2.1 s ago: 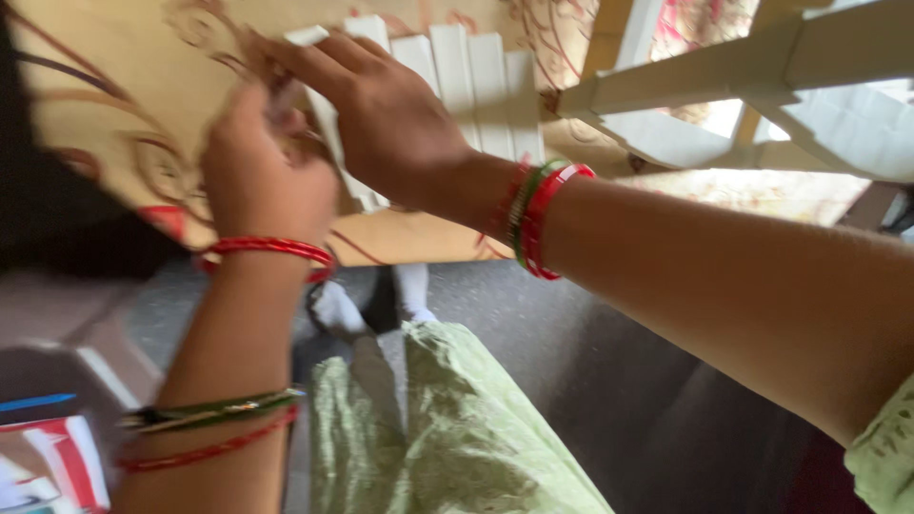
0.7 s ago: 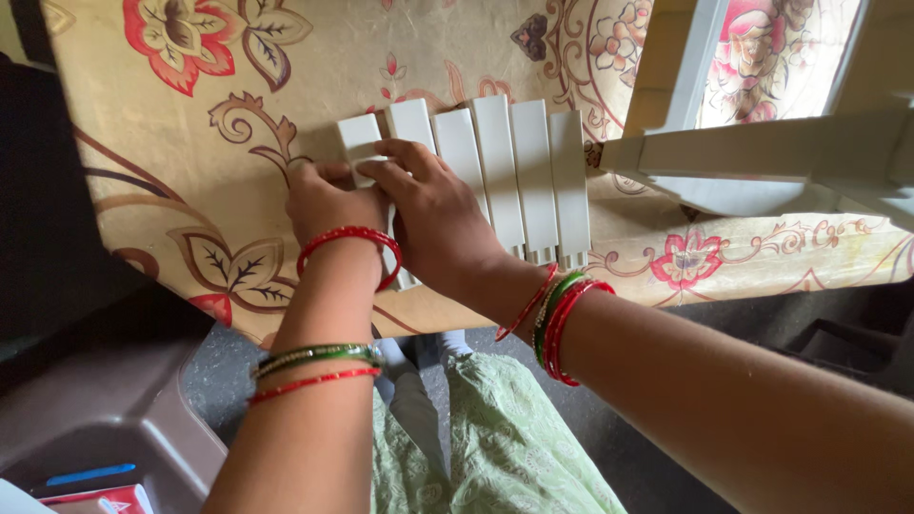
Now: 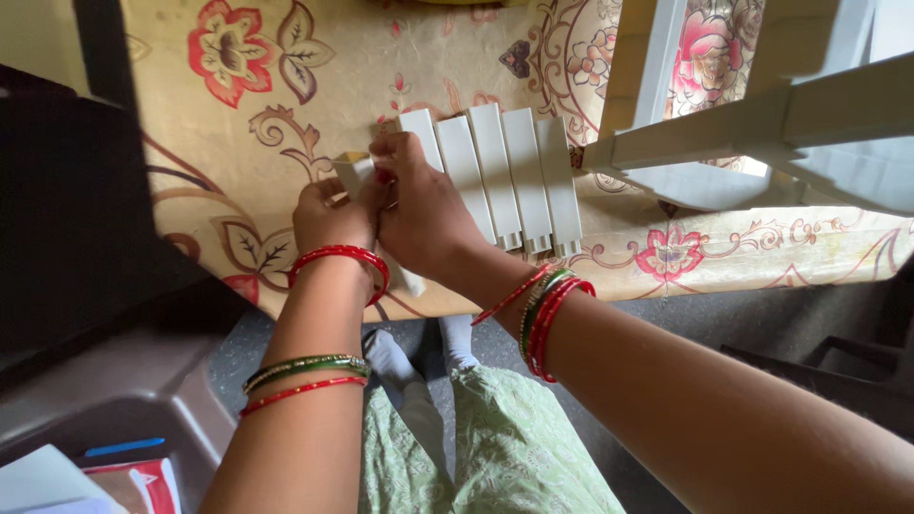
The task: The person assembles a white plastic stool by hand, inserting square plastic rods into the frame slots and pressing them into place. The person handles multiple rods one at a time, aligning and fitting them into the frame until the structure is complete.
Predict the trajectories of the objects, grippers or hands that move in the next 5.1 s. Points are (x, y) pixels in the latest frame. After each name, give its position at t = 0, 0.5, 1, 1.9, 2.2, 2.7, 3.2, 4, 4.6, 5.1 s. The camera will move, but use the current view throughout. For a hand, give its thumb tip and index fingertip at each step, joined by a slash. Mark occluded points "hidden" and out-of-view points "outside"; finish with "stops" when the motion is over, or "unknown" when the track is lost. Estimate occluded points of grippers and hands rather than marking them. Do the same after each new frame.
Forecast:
white square plastic rod: (380, 220) (418, 218) hidden hidden hidden hidden hidden hidden hidden hidden
left hand: (381, 171)/(354, 181) (337, 34)/(312, 37) unknown

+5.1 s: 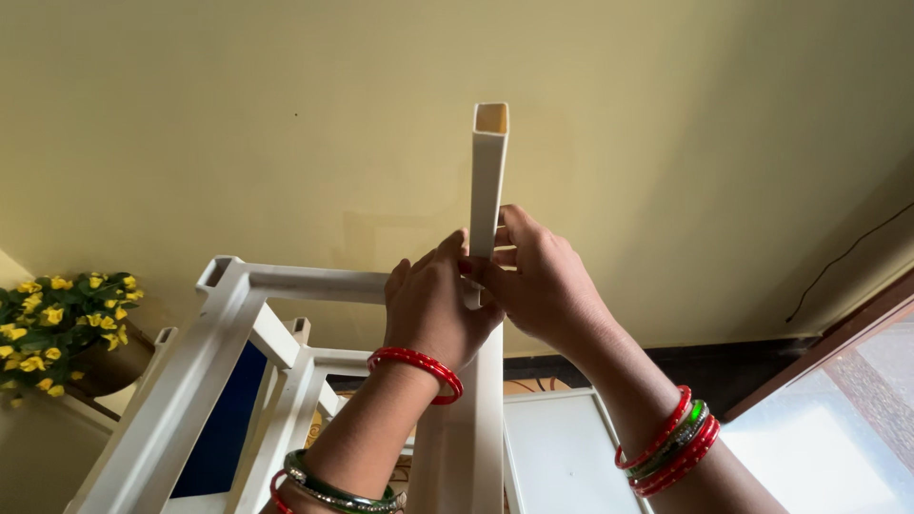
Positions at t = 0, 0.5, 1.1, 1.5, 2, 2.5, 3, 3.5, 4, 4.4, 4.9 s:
white square plastic rod: (484, 207) (507, 208) (508, 203) (511, 212) (503, 217) (445, 144) (445, 144) (445, 144) (445, 144) (445, 144) hidden
left hand: (506, 300)/(461, 231) (503, 300)/(479, 281) (504, 295)/(486, 279) (500, 293)/(484, 277) (494, 295)/(481, 284) (469, 277)/(459, 232) (346, 276)/(350, 167) (85, 441)/(24, 254) unknown
right hand: (466, 259)/(481, 237) (481, 267)/(490, 239) (483, 277)/(485, 242) (475, 280)/(480, 254) (471, 288)/(484, 257) (486, 264)/(506, 262) (393, 267)/(356, 195) (205, 390)/(157, 243) unknown

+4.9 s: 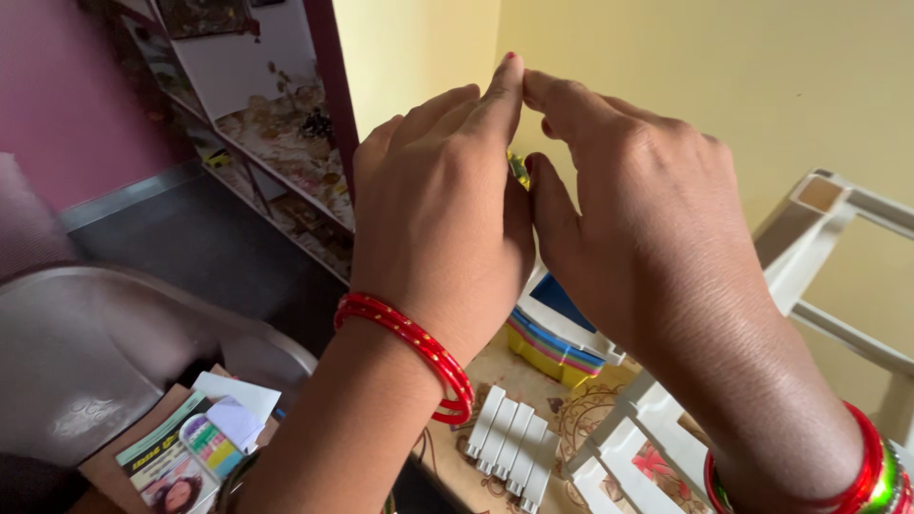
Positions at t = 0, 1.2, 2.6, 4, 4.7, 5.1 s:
white square plastic rod: (484, 421) (484, 421) (484, 421) (484, 421) (450, 402) (448, 392)
left hand: (504, 178)/(509, 57) (422, 165)/(429, 133) (456, 359)/(461, 337) (458, 425)/(449, 408) (461, 427)/(449, 412) (457, 422)/(446, 398)
right hand: (543, 173)/(535, 78) (433, 182)/(439, 145) (450, 361)/(470, 341) (449, 419)/(466, 399) (450, 414)/(467, 399) (443, 409)/(465, 390)

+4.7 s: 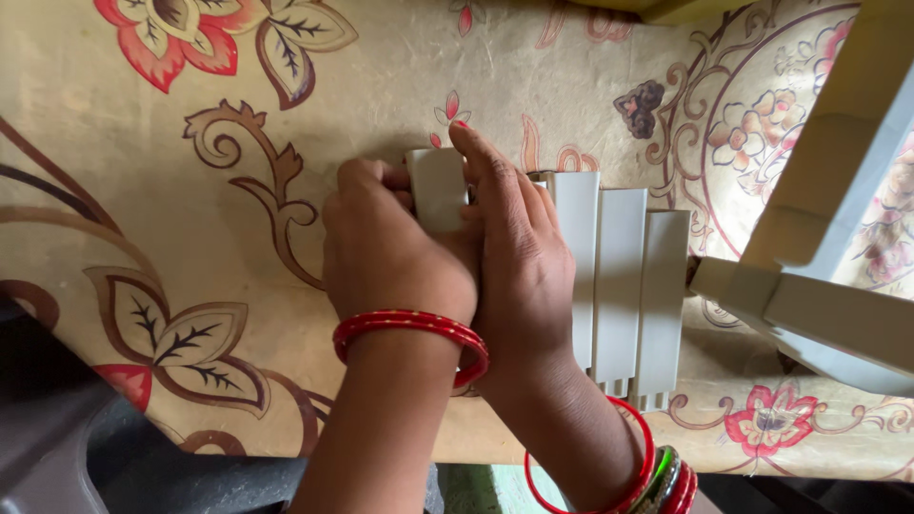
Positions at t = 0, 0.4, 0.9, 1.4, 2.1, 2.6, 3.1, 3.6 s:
white square plastic rod: (451, 250) (445, 258) (530, 219) hidden hidden hidden hidden hidden
left hand: (479, 211)/(404, 188) (464, 212)/(361, 161) (574, 110)/(453, 16) unknown
right hand: (434, 221)/(462, 122) (407, 243)/(446, 103) (460, 259)/(548, 87) unknown

